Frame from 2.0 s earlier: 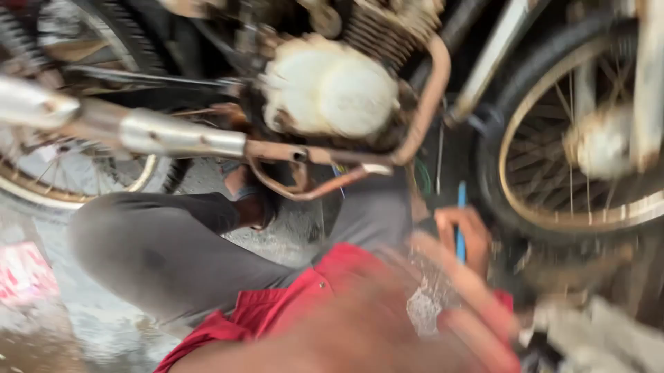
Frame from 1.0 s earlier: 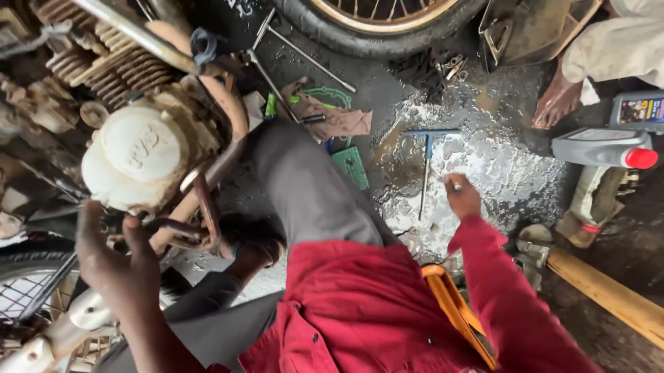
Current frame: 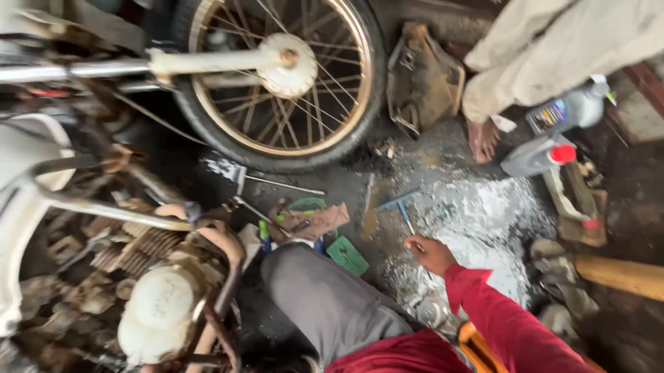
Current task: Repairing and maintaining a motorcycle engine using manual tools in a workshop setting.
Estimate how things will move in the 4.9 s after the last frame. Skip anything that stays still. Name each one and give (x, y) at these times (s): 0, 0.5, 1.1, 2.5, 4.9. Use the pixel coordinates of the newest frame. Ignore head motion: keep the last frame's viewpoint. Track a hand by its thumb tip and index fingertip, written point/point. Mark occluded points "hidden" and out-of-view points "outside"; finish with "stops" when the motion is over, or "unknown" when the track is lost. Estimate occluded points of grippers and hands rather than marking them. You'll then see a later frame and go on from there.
blue T-handle wrench: (406, 217) (406, 217) (406, 217) (285, 195) (301, 217)
left hand: (152, 359)/(169, 354) (152, 337)/(181, 336) (151, 340)/(168, 336) (136, 357)/(160, 352) unknown
right hand: (410, 246)/(409, 241) (403, 235)/(402, 231) (403, 13)/(392, 37) (292, 204)/(294, 192) (294, 221)/(301, 219)

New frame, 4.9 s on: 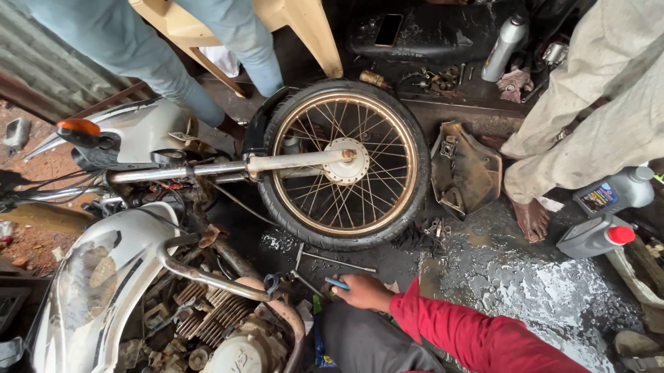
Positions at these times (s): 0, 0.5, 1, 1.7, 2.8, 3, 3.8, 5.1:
blue T-handle wrench: (340, 286) (333, 290) (320, 297) outside outside outside outside outside
right hand: (335, 291)/(341, 289) (330, 290)/(339, 292) (326, 299)/(334, 293) (328, 271)/(325, 270) (177, 330)/(172, 319) (170, 344)/(146, 328) (166, 353)/(183, 337) (229, 326)/(176, 302)

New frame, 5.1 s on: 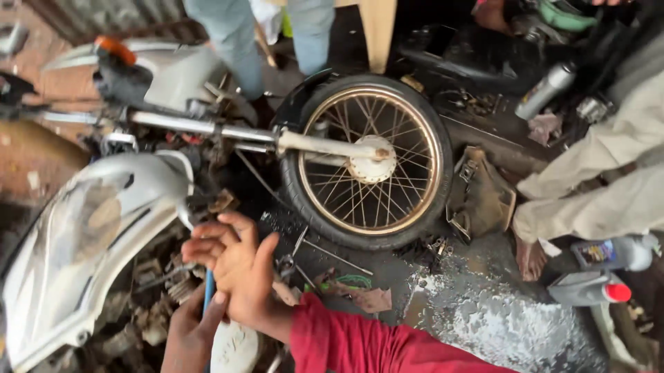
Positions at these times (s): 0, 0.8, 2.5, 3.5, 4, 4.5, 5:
blue T-handle wrench: (210, 292) (207, 320) (178, 273) outside outside outside outside
red-handled pliers: hidden hidden hidden (153, 256) (146, 288) (128, 305) (167, 301)
left hand: (222, 292)/(228, 277) (173, 303)/(179, 290) (191, 252)/(174, 241) outside outside outside outside
right hand: (276, 259)/(224, 221) (558, 104)/(535, 103) (408, 170)/(388, 156) (129, 263)/(120, 256) (153, 309)/(138, 304) (121, 326)/(132, 308) (163, 319)/(167, 305)

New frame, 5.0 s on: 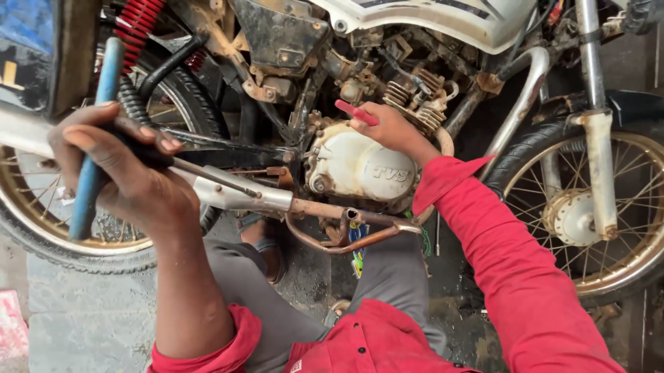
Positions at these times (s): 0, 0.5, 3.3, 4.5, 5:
red-handled pliers: (363, 117) (434, 165) hidden hidden hidden
left hand: (74, 138)/(115, 125) (77, 131)/(116, 117) (426, 187)/(430, 187) (426, 184)/(426, 185) (417, 182)/(420, 185)
right hand: (352, 125)/(355, 119) (404, 176)/(400, 163) unknown

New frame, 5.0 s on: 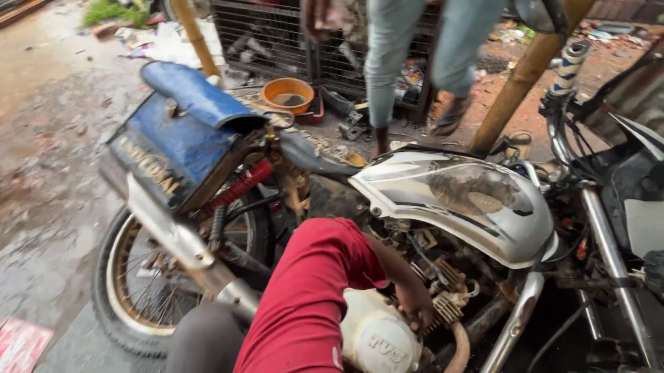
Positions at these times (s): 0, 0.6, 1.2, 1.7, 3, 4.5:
red-handled pliers: hidden hidden outside outside (439, 255) (430, 262)
left hand: (414, 329)/(418, 334) (403, 316)/(410, 320) (413, 310)/(412, 305) (406, 310)/(409, 310) (419, 246)/(431, 249) (435, 280)/(435, 297)

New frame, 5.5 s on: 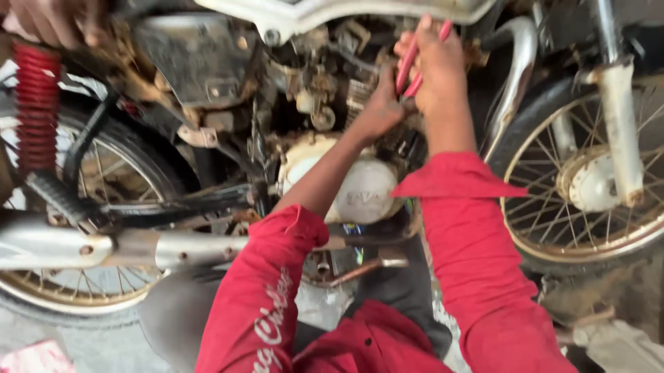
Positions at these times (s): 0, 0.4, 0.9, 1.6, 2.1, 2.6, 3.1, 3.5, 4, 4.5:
red-handled pliers: (414, 70) (415, 77) (416, 76) (426, 68) (415, 60) (436, 59) (434, 60) (433, 38) (436, 62) (444, 71)
left hand: (420, 102)/(396, 60) (419, 114)/(421, 83) (423, 115)/(407, 104) (425, 110)/(420, 100) (423, 112)/(420, 111) (426, 111)/(418, 100) (436, 117)/(424, 122) (435, 114)/(421, 127) (439, 116)/(429, 127) (422, 133)/(407, 126)
right hand: (422, 24)/(417, 29) (413, 32)/(417, 43) (446, 23)/(420, 32) (427, 44)/(459, 15) (413, 17)/(423, 12) (434, 39)/(459, 20) (463, 14)/(439, 16) (435, 25)/(493, 2) (469, 9)/(441, 21) (483, 18)/(455, 18)

